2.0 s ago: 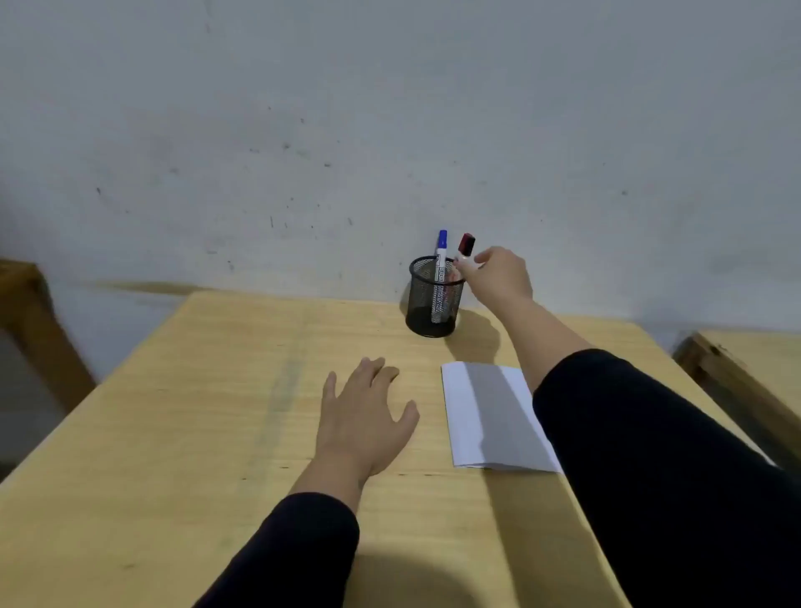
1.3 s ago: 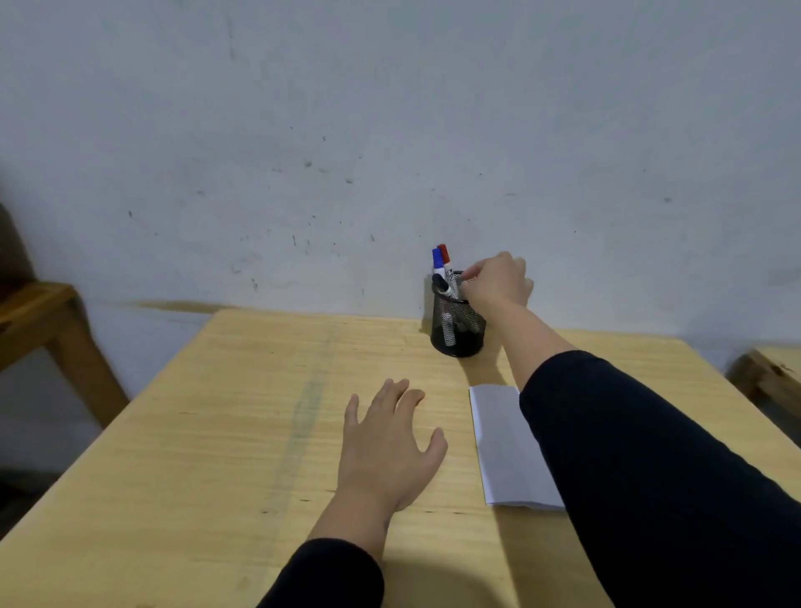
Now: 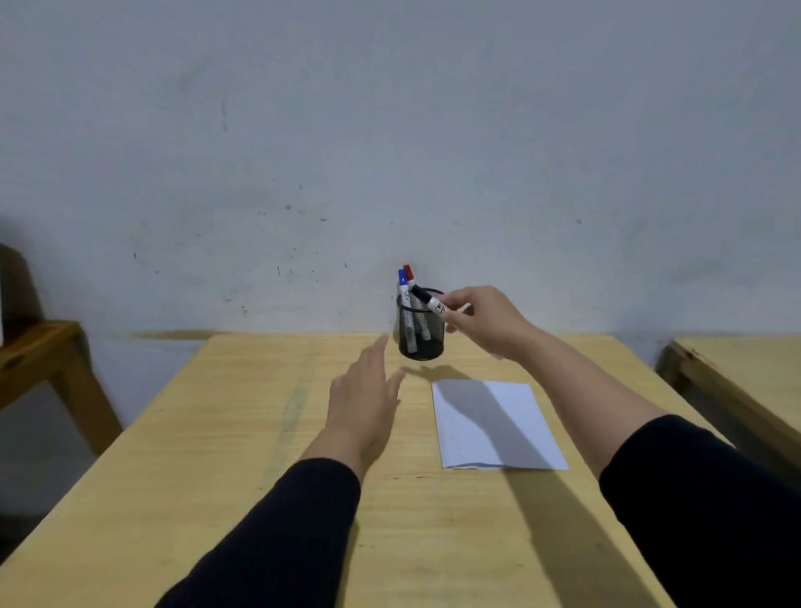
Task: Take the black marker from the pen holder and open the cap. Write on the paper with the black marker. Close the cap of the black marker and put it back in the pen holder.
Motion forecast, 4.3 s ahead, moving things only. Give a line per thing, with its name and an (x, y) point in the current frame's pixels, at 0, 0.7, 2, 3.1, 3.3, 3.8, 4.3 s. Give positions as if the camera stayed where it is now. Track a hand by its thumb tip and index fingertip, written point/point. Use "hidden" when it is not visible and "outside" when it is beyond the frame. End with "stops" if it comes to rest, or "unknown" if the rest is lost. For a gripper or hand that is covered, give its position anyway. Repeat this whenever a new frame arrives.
black marker: (451, 316) (491, 329) (475, 348) (468, 351) (478, 348) (497, 340) (494, 306)
black marker cap: (421, 295) (440, 331) (415, 389) (415, 389) (415, 389) (412, 378) (425, 339)
left hand: (400, 369)/(385, 334) (436, 329)/(444, 332) (447, 401)/(399, 369) (449, 400)/(399, 365) (448, 400)/(401, 364) (415, 376)/(417, 372) (424, 345)/(425, 337)
right hand: (440, 312)/(426, 309) (468, 318)/(457, 341) (442, 350)/(442, 351) (443, 356)/(443, 376) (451, 347)/(446, 368) (479, 332)/(458, 352) (471, 302)/(457, 324)

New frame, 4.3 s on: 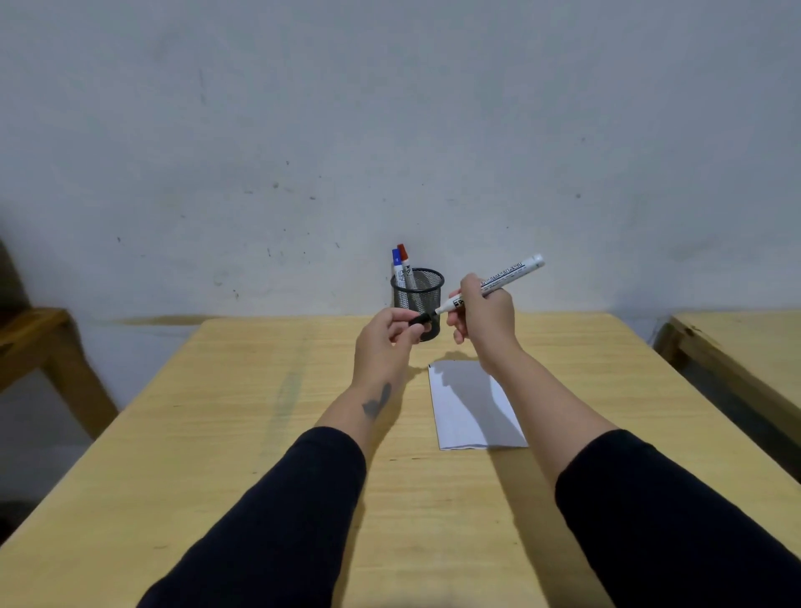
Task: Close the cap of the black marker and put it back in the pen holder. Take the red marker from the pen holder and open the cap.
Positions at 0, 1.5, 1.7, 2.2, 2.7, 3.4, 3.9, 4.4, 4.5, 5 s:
black marker: (489, 285) (436, 231) (426, 241) (416, 286) hidden hidden (422, 285) stops
black marker cap: (419, 320) (435, 194) (429, 207) (416, 253) hidden hidden hidden (433, 252) stops
red marker: (412, 283) (412, 283) (412, 283) (412, 283) (406, 274) (410, 269) (422, 253) (441, 311) (441, 294) (464, 304)
red marker cap: (403, 252) (403, 252) (403, 252) (403, 252) (399, 250) (401, 237) (410, 207) (415, 287) (408, 275) (420, 315)
left hand: (418, 326)/(419, 317) (397, 372)/(376, 348) (396, 370)/(377, 345) (396, 368)/(375, 343) (397, 368)/(375, 342) (397, 368)/(375, 341) (393, 357)/(375, 332) (413, 292)/(420, 286) (404, 274)/(409, 270) (419, 313)/(424, 308)
right hand: (467, 281)/(451, 304) (434, 221)/(437, 214) (426, 231)/(431, 221) (424, 268)/(429, 257) (410, 270)/(409, 266) (404, 243)/(406, 241) (417, 224)/(411, 211) (425, 297)/(429, 279) (439, 286)/(445, 282) (466, 298)/(451, 314)

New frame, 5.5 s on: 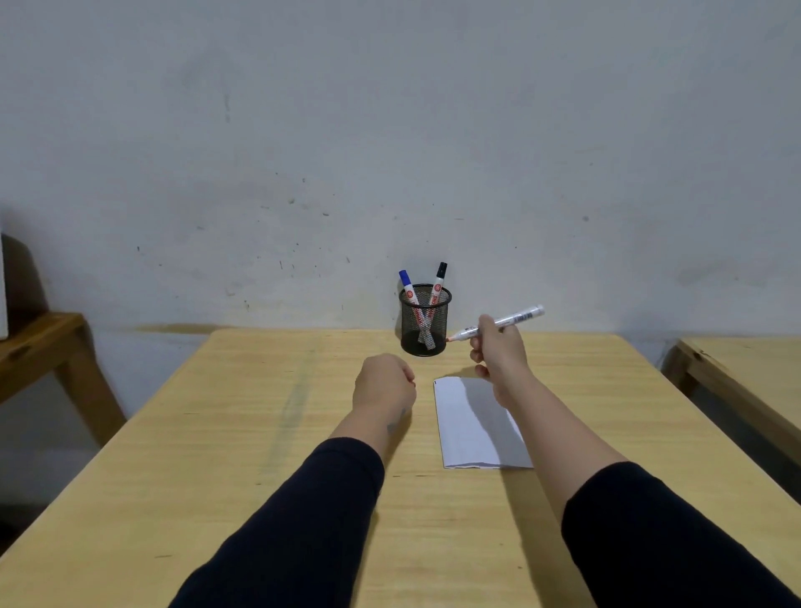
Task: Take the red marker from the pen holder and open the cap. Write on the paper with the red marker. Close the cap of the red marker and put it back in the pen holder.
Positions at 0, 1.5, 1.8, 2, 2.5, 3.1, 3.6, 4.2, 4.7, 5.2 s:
red marker: (497, 325) (468, 350) (470, 348) (478, 346) (492, 336) (493, 300) (469, 319) (459, 294) (442, 276) (434, 298)
red marker cap: hidden (416, 393) (416, 393) (416, 393) (414, 390) (428, 332) (423, 343) (431, 279) (449, 246) (442, 270)
left hand: (405, 382)/(412, 378) (448, 396)/(407, 361) (448, 397)/(406, 361) (448, 398)/(407, 362) (420, 385)/(421, 379) (429, 337)/(427, 327) (425, 348)/(427, 342) (416, 350)/(399, 326) (405, 382)/(389, 357) (405, 382)/(389, 356)
right hand: (480, 325)/(479, 330) (447, 351)/(446, 368) (446, 353)/(447, 367) (452, 350)/(452, 365) (480, 324)/(458, 347) (475, 294)/(457, 318) (449, 307)/(440, 343) (447, 287)/(448, 280) (442, 265)/(451, 255) (438, 278)/(447, 263)

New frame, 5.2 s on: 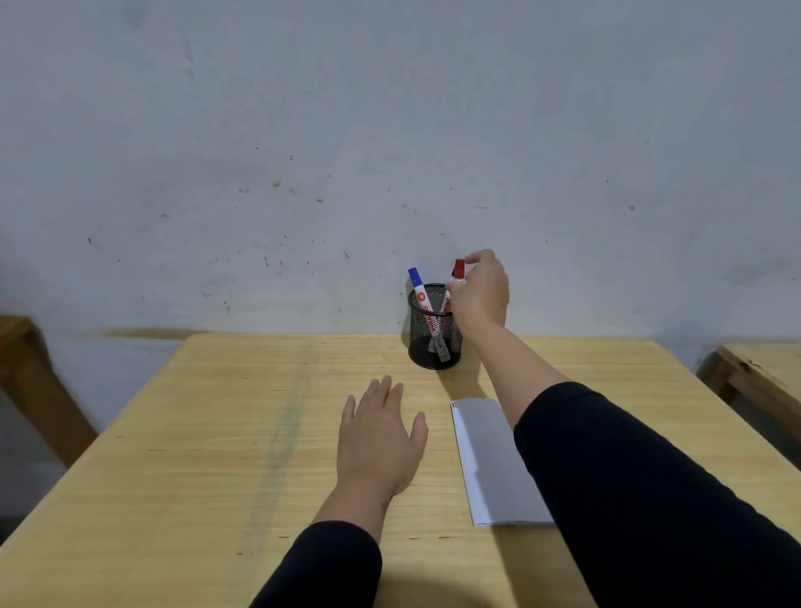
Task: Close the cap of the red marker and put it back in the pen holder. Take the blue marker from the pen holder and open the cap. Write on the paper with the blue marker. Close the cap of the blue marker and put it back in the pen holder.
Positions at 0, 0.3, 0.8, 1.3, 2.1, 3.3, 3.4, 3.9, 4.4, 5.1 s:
blue marker: (429, 315) (428, 312) (449, 243) (487, 389) (530, 337) (500, 371) (506, 374) (509, 374) (504, 373) (539, 365)
blue marker cap: (414, 277) (416, 276) (442, 191) (450, 344) (465, 341) (434, 411) (434, 411) (434, 411) (434, 411) (432, 405)
left hand: (418, 406)/(397, 372) (417, 406)/(396, 372) (418, 409)/(398, 378) (449, 334)/(457, 309) (466, 341)/(478, 343) (465, 419)/(413, 373) (465, 418)/(413, 372) (464, 420)/(413, 373) (465, 419)/(413, 373) (439, 404)/(439, 395)
right hand: (455, 279)/(465, 260) (431, 296)/(429, 295) (448, 221)/(449, 206) (467, 364)/(459, 345) (503, 322)/(488, 343) (462, 363)/(459, 367) (466, 359)/(470, 378) (480, 368)/(485, 385) (476, 369)/(481, 385) (511, 352)/(494, 368)

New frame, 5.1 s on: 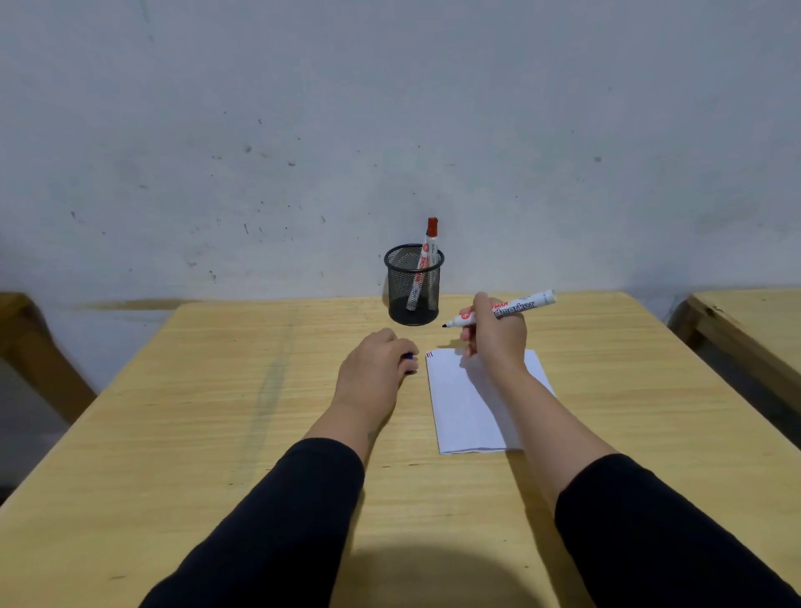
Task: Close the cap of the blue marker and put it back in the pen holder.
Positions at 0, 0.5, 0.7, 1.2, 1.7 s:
blue marker: (499, 311) (491, 252) (475, 258) (446, 269) (443, 275)
blue marker cap: (408, 356) (401, 285) (408, 284) (392, 291) (404, 264)
left hand: (412, 354)/(414, 346) (398, 291)/(401, 274) (404, 290)/(410, 275) (380, 290)/(391, 286) (393, 305)/(374, 283)
right hand: (478, 302)/(461, 317) (458, 255)/(443, 268) (450, 255)/(436, 274) (409, 259)/(418, 305) (431, 268)/(427, 260)

